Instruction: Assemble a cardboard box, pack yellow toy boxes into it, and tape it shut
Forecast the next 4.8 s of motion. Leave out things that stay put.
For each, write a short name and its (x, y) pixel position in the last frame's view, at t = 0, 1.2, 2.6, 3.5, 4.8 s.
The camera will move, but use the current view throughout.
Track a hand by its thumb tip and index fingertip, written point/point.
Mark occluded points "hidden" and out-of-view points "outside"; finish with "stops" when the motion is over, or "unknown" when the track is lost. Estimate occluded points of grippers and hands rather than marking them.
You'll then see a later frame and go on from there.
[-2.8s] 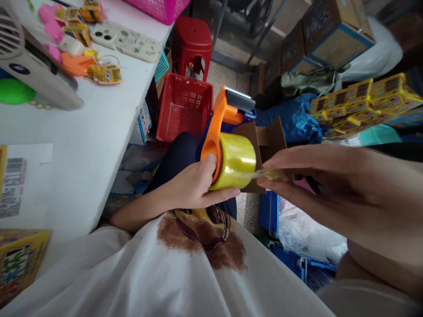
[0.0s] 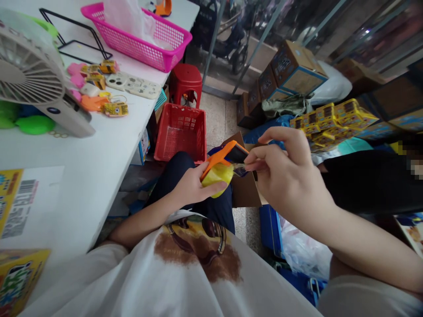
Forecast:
orange and blue tape dispenser with yellowish tape roll: (220, 169) (213, 161) (218, 164) (217, 166) (217, 169)
left hand: (229, 185)/(219, 173) (222, 177)/(204, 178) (226, 186)/(206, 178) (223, 189)/(209, 182) (223, 194)/(222, 172)
right hand: (259, 159)/(247, 164) (254, 154)/(242, 165) (273, 135)/(250, 147) (258, 121)/(240, 135) (261, 147)/(249, 159)

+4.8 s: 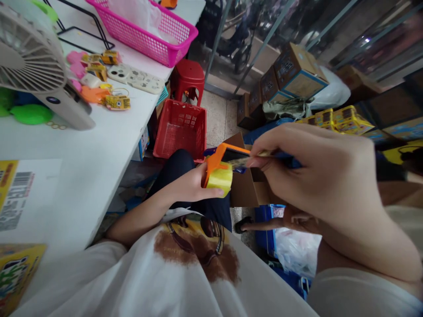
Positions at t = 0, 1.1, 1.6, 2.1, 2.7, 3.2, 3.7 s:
left hand: (225, 194)/(224, 172) (230, 201)/(227, 180) (227, 192)/(222, 182) (225, 193)/(220, 187) (224, 192)/(211, 191) (220, 188)/(212, 191) (218, 185)/(211, 191)
right hand: (270, 149)/(258, 161) (302, 150)/(287, 159) unknown

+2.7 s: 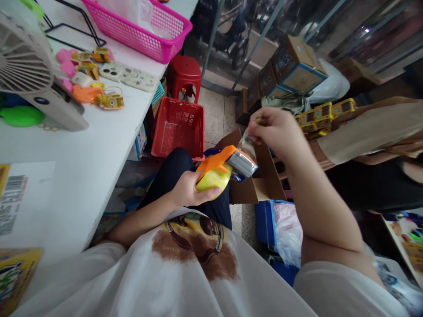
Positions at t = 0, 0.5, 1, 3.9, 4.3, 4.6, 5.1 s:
orange and blue tape dispenser with yellowish tape roll: (220, 170) (216, 173) (211, 162) (201, 155) (254, 152) (272, 154) (335, 151)
left hand: (222, 190)/(208, 189) (217, 186)/(210, 189) (215, 184)/(208, 190) (210, 149)/(206, 151) (262, 151)/(247, 160) (281, 141)/(266, 156) (322, 139)/(305, 146)
right hand: (244, 128)/(248, 128) (222, 147)/(226, 147) unknown

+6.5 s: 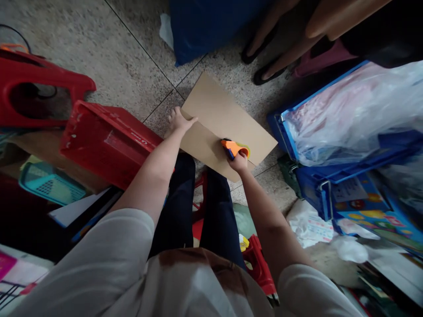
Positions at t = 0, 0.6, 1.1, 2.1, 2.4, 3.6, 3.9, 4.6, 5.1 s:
orange and blue tape dispenser with yellowish tape roll: (235, 151) (221, 147) (202, 140) (201, 140) (203, 140) hidden (188, 132) stops
brown cardboard box: (221, 126) (214, 133) (212, 132) (205, 131) (205, 131) (209, 134) (210, 135) (206, 135) (202, 137)
left hand: (196, 121)/(179, 109) (189, 134)/(188, 131) (180, 129)/(186, 127) (188, 133)/(191, 133) (184, 133)/(189, 135) (181, 151)/(191, 140) (186, 155)/(194, 142) (184, 155)/(191, 157) (164, 122)/(170, 120)
right hand: (228, 161)/(230, 154) (214, 159)/(213, 155) (201, 153)/(198, 148) stops

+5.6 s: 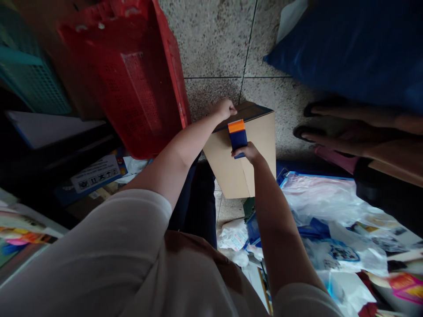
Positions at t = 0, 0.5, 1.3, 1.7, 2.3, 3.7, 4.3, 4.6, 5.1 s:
orange and blue tape dispenser with yellowish tape roll: (238, 137) (236, 135) (237, 136) (236, 136) (240, 148) (249, 204) (250, 200) (251, 204) (256, 216)
brown cardboard box: (243, 148) (242, 148) (241, 149) hidden hidden (246, 152) (252, 162) stops
left hand: (235, 113)/(234, 114) (235, 114)/(233, 118) (221, 169)/(231, 169) unknown
right hand: (232, 155)/(233, 152) (231, 149)/(232, 148) (230, 149)/(234, 148) (230, 150)/(239, 137) (237, 165)/(238, 149) (248, 214)/(248, 207) (249, 207)/(249, 201) (247, 202)/(243, 200) (252, 215)/(253, 212)

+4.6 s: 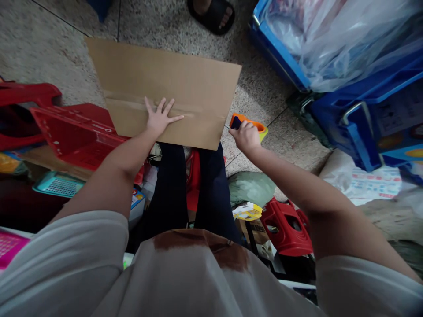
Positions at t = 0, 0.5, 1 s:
orange and blue tape dispenser with yellowish tape roll: (249, 127) (275, 133) (191, 78)
right hand: (237, 132)/(233, 135) (264, 138)/(268, 132) (191, 101)/(187, 98)

